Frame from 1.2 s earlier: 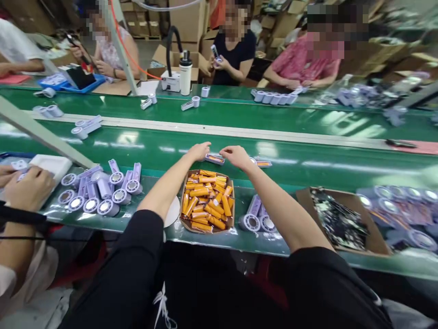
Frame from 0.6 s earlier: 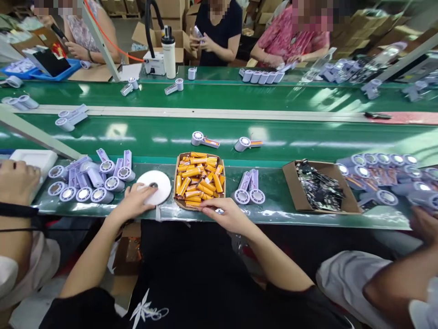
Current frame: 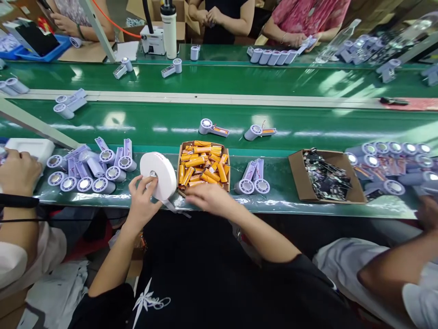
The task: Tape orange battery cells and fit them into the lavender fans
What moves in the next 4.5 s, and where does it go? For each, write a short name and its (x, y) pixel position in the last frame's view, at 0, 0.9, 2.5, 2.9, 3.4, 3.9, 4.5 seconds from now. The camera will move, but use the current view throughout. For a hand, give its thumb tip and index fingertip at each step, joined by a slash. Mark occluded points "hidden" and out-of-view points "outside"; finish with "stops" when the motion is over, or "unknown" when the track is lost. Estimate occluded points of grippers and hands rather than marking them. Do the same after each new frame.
white tape roll: (158, 175) (167, 177) (158, 187) stops
lavender fan: (127, 157) (127, 157) (124, 148) (139, 149) (176, 135) (176, 135) (204, 133)
orange battery cell: hidden (198, 177) (244, 182) (253, 190) (208, 121) (181, 133) (214, 135)
left hand: (159, 192)/(160, 178) (159, 196)/(173, 182) (138, 158)/(129, 154) (137, 161)/(134, 158) (173, 136)/(175, 137) (179, 131)/(179, 131) (166, 180)/(169, 163)
right hand: (186, 199)/(184, 196) (193, 187)/(190, 180) (238, 186)/(245, 170) (245, 196)/(251, 181) (202, 136)/(203, 122) (183, 141)/(178, 134) (206, 145)/(200, 141)

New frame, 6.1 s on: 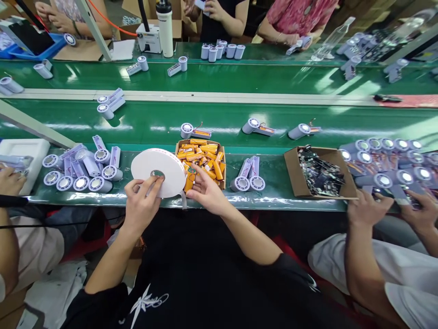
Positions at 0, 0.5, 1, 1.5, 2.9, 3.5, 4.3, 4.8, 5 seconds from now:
white tape roll: (158, 173) (167, 186) (174, 197) (144, 157) (144, 157) (146, 158) (146, 170) (151, 174) (150, 173)
lavender fan: (113, 165) (113, 165) (113, 165) (113, 165) (179, 133) (177, 126) (183, 129) stops
orange battery cell: (190, 181) (238, 188) (274, 146) (228, 169) (180, 127) (183, 128) (191, 131) stops
right hand: (183, 194)/(179, 168) (191, 211)/(186, 181) (235, 142)/(226, 142) (227, 173)/(240, 157) (182, 137)/(179, 130) (184, 136)/(184, 134) (171, 223)/(177, 225) (181, 164)/(178, 160) (178, 177)/(180, 168)

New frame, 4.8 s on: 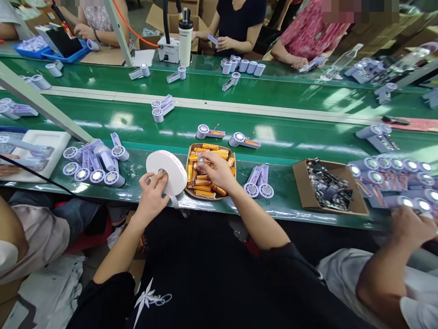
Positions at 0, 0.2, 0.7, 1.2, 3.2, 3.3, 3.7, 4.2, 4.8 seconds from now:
white tape roll: (166, 172) (166, 171) (169, 169) (170, 170) (158, 176) (158, 176) (158, 176) (158, 176) (153, 184)
lavender fan: (162, 112) (162, 112) (162, 112) (162, 112) (194, 133) (200, 131) (209, 129) (212, 126) (220, 138)
orange battery cell: hidden hidden (212, 172) (204, 170) hidden (211, 126) (207, 128) (214, 132) (229, 141)
left hand: (163, 190)/(168, 177) (162, 190)/(169, 176) (166, 188)/(172, 173) (174, 187)/(174, 174) (195, 132)/(195, 134) (196, 131)/(196, 133) (197, 131)/(197, 132) (203, 126)/(202, 127) (148, 202)/(155, 182)
right hand: (197, 166)/(193, 162) (195, 177)/(196, 168) (209, 167)/(209, 160) (195, 178)/(198, 162) unknown

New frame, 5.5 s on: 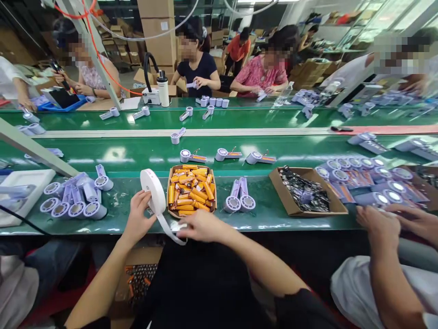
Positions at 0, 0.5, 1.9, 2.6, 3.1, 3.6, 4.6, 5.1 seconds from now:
white tape roll: (153, 191) (157, 186) (177, 194) (147, 199) stops
lavender fan: (178, 136) (178, 136) (178, 136) (178, 136) (190, 142) (176, 157) (180, 151) (202, 144)
orange battery cell: hidden (188, 172) (210, 183) (275, 200) (274, 189) (206, 148) hidden hidden
left hand: (155, 209)/(153, 193) (156, 204)/(160, 192) (192, 214)/(182, 197) (180, 153)/(178, 148) (183, 146)/(183, 145) (179, 155)/(174, 156) (180, 152)/(179, 154) (163, 174)/(165, 169)
right hand: (176, 229)/(179, 228) (186, 178)/(183, 170) (201, 186)/(204, 181) (273, 201)/(279, 194) (271, 193)/(270, 184) (199, 159)/(200, 145) (180, 161)/(181, 160) (199, 155)/(197, 154)

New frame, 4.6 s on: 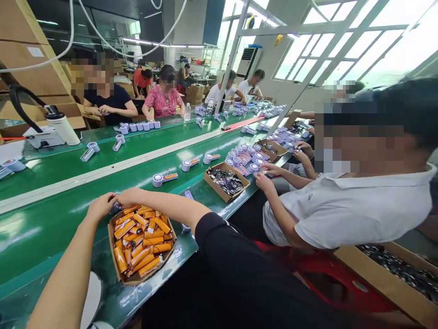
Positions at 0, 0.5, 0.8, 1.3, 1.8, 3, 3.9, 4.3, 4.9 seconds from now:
white tape roll: (91, 298) (91, 298) (87, 290) (80, 275) (100, 264) (127, 258) (112, 282) stops
lavender fan: (115, 203) (136, 188) (136, 194) stops
lavender fan: outside outside outside outside outside outside outside (113, 211) (113, 209)
orange battery cell: hidden hidden hidden hidden (139, 228) (155, 229) (195, 217) (177, 214) (113, 201)
left hand: (117, 197)/(118, 199) (102, 239)/(103, 230) unknown
right hand: (121, 208)/(122, 206) (141, 192)/(138, 191) (127, 203)/(126, 199) (131, 321)/outside (154, 228)/(148, 227) (158, 223)/(161, 212) (197, 214)/(198, 200) (183, 212)/(185, 195) (118, 206)/(112, 200)

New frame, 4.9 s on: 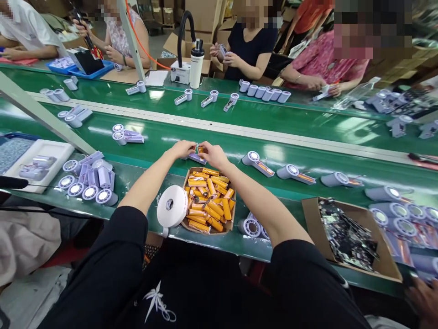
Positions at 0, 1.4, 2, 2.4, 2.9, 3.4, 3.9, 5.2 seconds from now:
white tape roll: (172, 206) (172, 206) (173, 203) (180, 199) (197, 199) (181, 209) (205, 240) (159, 199)
lavender fan: (195, 156) (200, 156) (220, 167) stops
lavender fan: (127, 138) (127, 138) (127, 138) (127, 138) (127, 138) (127, 138) (127, 138) (195, 149)
orange battery cell: (200, 150) (209, 161) (226, 170) stops
orange battery cell: hidden hidden (225, 178) (218, 216) (230, 213) (266, 225) (250, 209) (246, 206)
left hand: (193, 153)/(193, 153) (196, 157)/(197, 149) (163, 218)/(170, 205) (169, 213)/(180, 205) (181, 215)/(197, 206) (187, 236)/(190, 216) (189, 252)/(205, 240) (181, 148)/(178, 151)
right hand: (198, 156)/(197, 148) (211, 167)/(207, 162) (221, 183)/(220, 173) (216, 224)/(208, 206) (222, 220)/(222, 208) (256, 224)/(261, 211) (255, 213)/(259, 204) (246, 210)/(252, 193)

